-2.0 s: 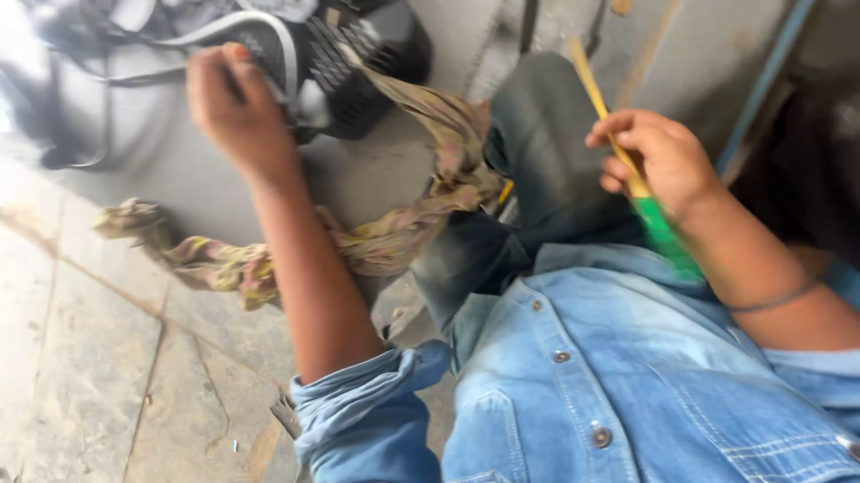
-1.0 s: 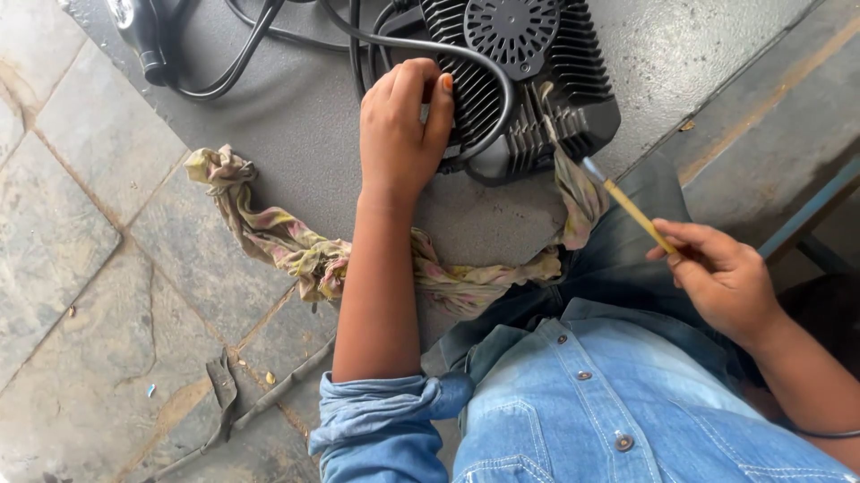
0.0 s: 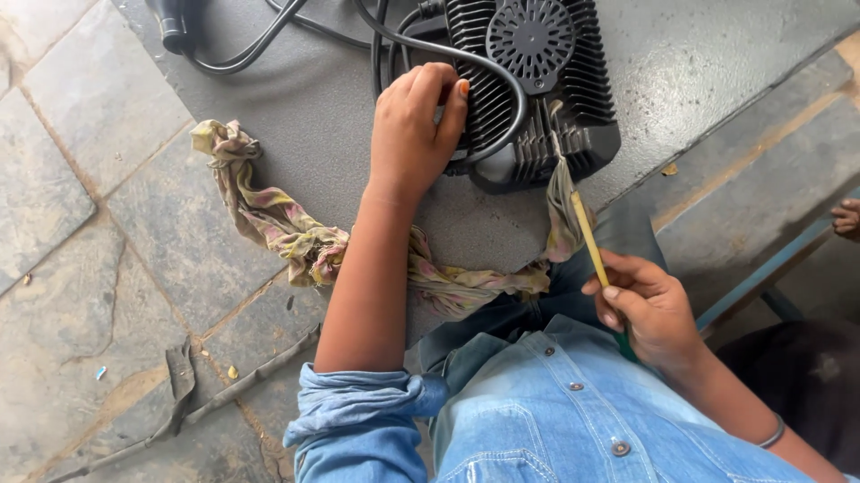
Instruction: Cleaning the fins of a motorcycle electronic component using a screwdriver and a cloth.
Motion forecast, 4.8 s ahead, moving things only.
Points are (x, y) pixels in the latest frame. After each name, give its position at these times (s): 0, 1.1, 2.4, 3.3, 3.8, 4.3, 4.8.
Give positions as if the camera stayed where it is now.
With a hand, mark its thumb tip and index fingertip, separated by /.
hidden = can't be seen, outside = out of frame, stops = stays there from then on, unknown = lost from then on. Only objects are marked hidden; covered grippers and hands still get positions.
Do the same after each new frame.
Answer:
yellow screwdriver with green handle: (595, 260) (671, 252) (722, 253) (626, 240) (625, 230) (601, 223) (606, 245)
knotted patterned cloth rag: (322, 252) (317, 259) (322, 259) (308, 279) (310, 260) stops
left hand: (459, 82)/(449, 83) (458, 83)/(444, 72) (528, 241)/(547, 239) (568, 271)/(546, 260) (548, 258)/(544, 245) (562, 271)/(543, 248) (545, 249)/(545, 242)
right hand: (610, 292)/(598, 253) (679, 273)/(666, 245) (674, 274)/(649, 262) (562, 242)/(581, 255) (565, 262)/(562, 224) (565, 224)/(581, 253) (559, 251)/(563, 239)

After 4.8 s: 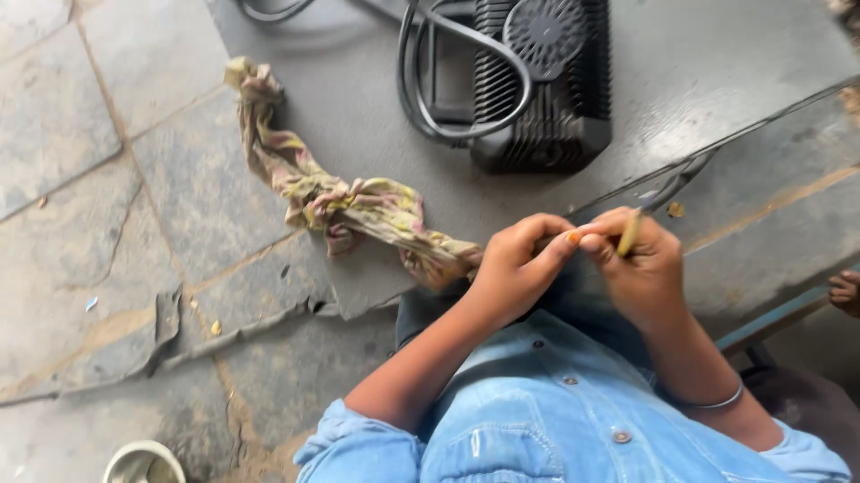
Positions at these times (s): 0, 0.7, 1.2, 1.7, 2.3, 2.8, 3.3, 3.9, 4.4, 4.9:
yellow screwdriver with green handle: (628, 244) (548, 81) (531, 81) (693, 58) (711, 122) (667, 93) (692, 73) (652, 64) outside outside
knotted patterned cloth rag: (349, 208) (339, 203) (326, 202) (342, 206) (335, 208) (344, 225) (340, 218) (343, 212) (330, 199) (340, 192)
left hand: (570, 239)/(569, 236) (533, 174)/(520, 131) (559, 176)/(513, 125) (524, 185)/(522, 130) (520, 183)/(519, 127) (524, 191)/(513, 140) (528, 187)/(519, 131) (533, 186)/(528, 128) (540, 113)/(505, 60) (514, 61)/(514, 37)
right hand: (584, 241)/(587, 235) (522, 87)/(560, 96) (501, 97)/(530, 81) outside/(673, 23) (732, 146)/(691, 103) (704, 106)/(650, 88) (718, 70)/(668, 70) (684, 43)/(640, 59) (578, 29)/(580, 30) (507, 49)/(529, 1)

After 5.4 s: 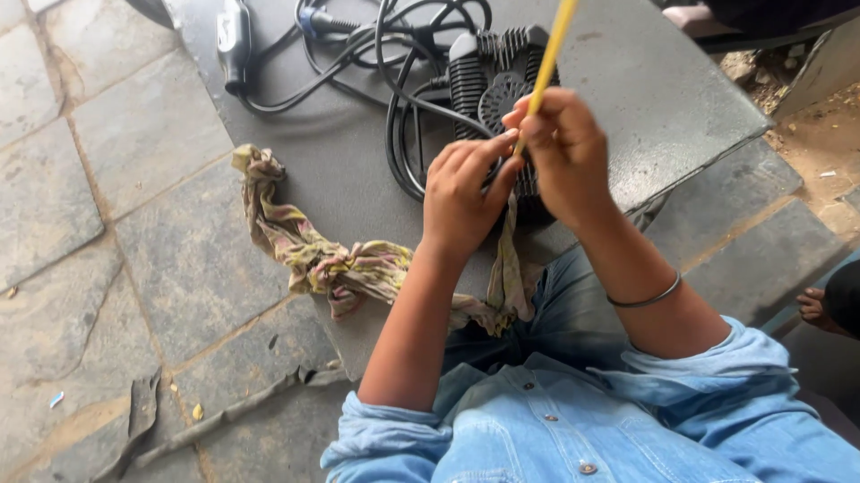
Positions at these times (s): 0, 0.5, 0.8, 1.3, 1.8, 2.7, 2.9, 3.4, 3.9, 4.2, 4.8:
yellow screwdriver with green handle: (551, 56) (571, 92) (589, 97) (581, 89) (560, 50) (600, 75) (575, 64) (617, 79) (640, 124) (637, 139) (628, 196)
left hand: (515, 161)/(506, 137) (457, 136)/(459, 135) (457, 136)/(459, 139) (456, 134)/(460, 138) (451, 134)/(453, 142) (449, 134)/(453, 141) (452, 133)/(454, 142) (469, 158)/(453, 151) (497, 227)/(489, 201) (504, 220)/(494, 196) (506, 226)/(497, 194)
right hand: (528, 119)/(523, 113) (536, 132)/(540, 116) (550, 133)/(554, 116) (549, 124)/(554, 102) (517, 132)/(523, 130) (546, 133)/(548, 118) (534, 126)/(537, 120) (546, 152)/(558, 143) (575, 154)/(588, 147) (564, 169)/(578, 159) (536, 211)/(545, 200)

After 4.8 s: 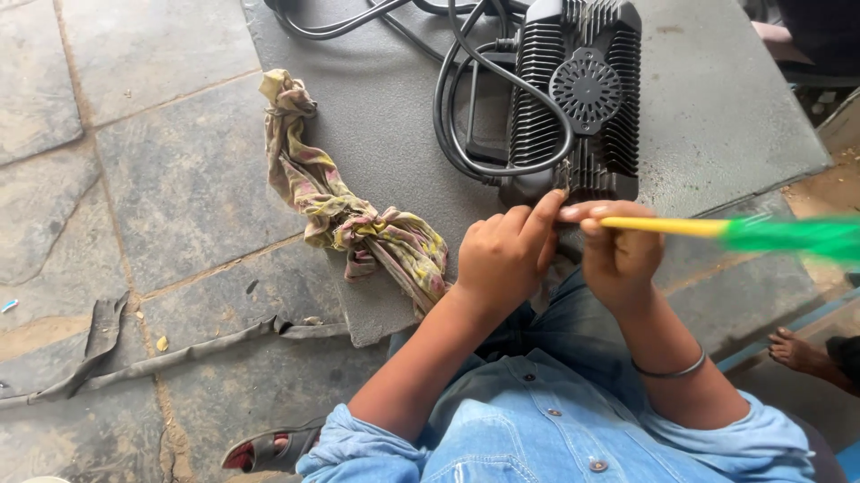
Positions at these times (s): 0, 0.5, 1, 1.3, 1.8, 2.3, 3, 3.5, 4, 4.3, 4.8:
yellow screwdriver with green handle: (699, 228) (746, 255) (741, 262) (737, 269) (749, 181) (739, 221) (720, 209) (724, 213) (757, 247) (740, 238) (731, 232)
knotted patterned cloth rag: (365, 228) (378, 234) (389, 226) (389, 224) (388, 222) (381, 223) (384, 223) (384, 224) (383, 228) (385, 219) (385, 214)
left hand: (555, 227)/(558, 191) (572, 209)/(564, 201) (570, 208)/(563, 199) (567, 205)/(560, 200) (570, 205)/(564, 195) (567, 205)/(562, 192) (559, 211)/(556, 192) (568, 211)/(556, 197) (562, 215)/(557, 195) (558, 226)/(563, 193) (557, 236)/(570, 189)
right hand: (593, 219)/(605, 209) (694, 238)/(708, 230) (661, 232)/(675, 222) (647, 233)/(660, 223) (634, 180)/(650, 179) (668, 201)/(680, 188) (640, 195)/(658, 183) (628, 194)/(647, 188) (670, 215)/(688, 208) (641, 211)/(657, 205) (625, 199)/(642, 193)

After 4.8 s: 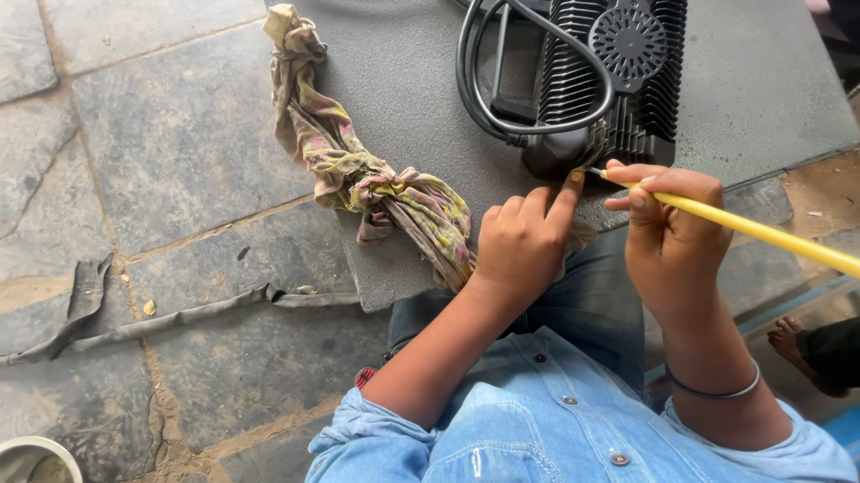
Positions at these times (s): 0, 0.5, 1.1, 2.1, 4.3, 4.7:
yellow screwdriver with green handle: (739, 224) (712, 300) (656, 302) (808, 202) hidden (753, 173)
knotted patterned cloth rag: (379, 188) (373, 194) (374, 194) (398, 182) (462, 90) (466, 126)
left hand: (556, 218)/(574, 169) (553, 201)/(540, 204) (556, 198)/(541, 204) (585, 219)/(580, 189) (637, 141)/(596, 110) (655, 156)/(623, 115)
right hand: (631, 184)/(650, 178) (623, 227)/(636, 220) (584, 226)/(601, 221) (833, 231)/(807, 214) unknown

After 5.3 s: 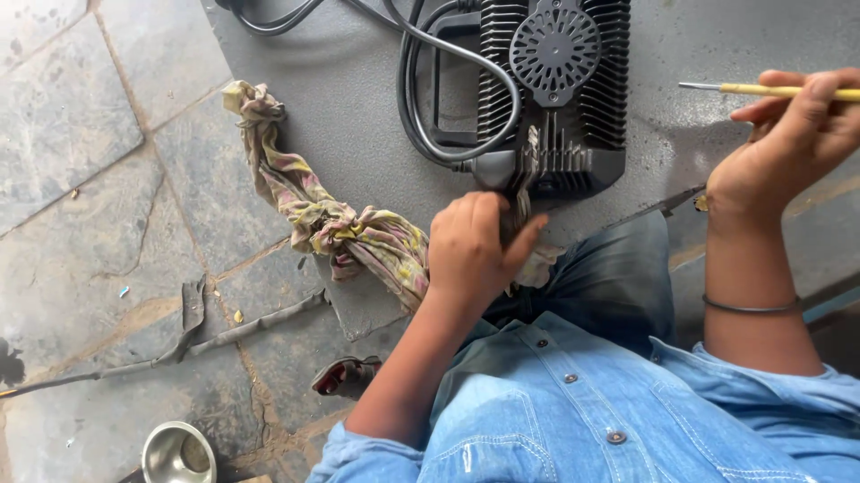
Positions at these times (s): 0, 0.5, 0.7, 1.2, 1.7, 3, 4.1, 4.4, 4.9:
yellow screwdriver with green handle: (820, 94) (785, 285) (638, 380) (589, 403) (625, 357) (550, 287) (540, 276) (538, 276) (533, 272)
knotted patterned cloth rag: (343, 231) (333, 241) (333, 246) (334, 247) (339, 249) (341, 247) (328, 255) stops
left hand: (539, 219)/(504, 206) (541, 229)/(515, 212) (532, 229)/(508, 219) (528, 239)/(507, 227) (527, 237)/(508, 229) (514, 224)/(513, 219) (513, 239)/(515, 224) (517, 240)/(518, 228) (511, 234)/(514, 226)
right hand: (821, 94)/(799, 89) (739, 249)/(730, 255) (623, 302)/(633, 305) (584, 350)/(576, 322) (649, 338)/(647, 301) (546, 303)/(546, 276) (537, 290)/(534, 264) (537, 290)/(532, 265) (530, 283)/(525, 267)

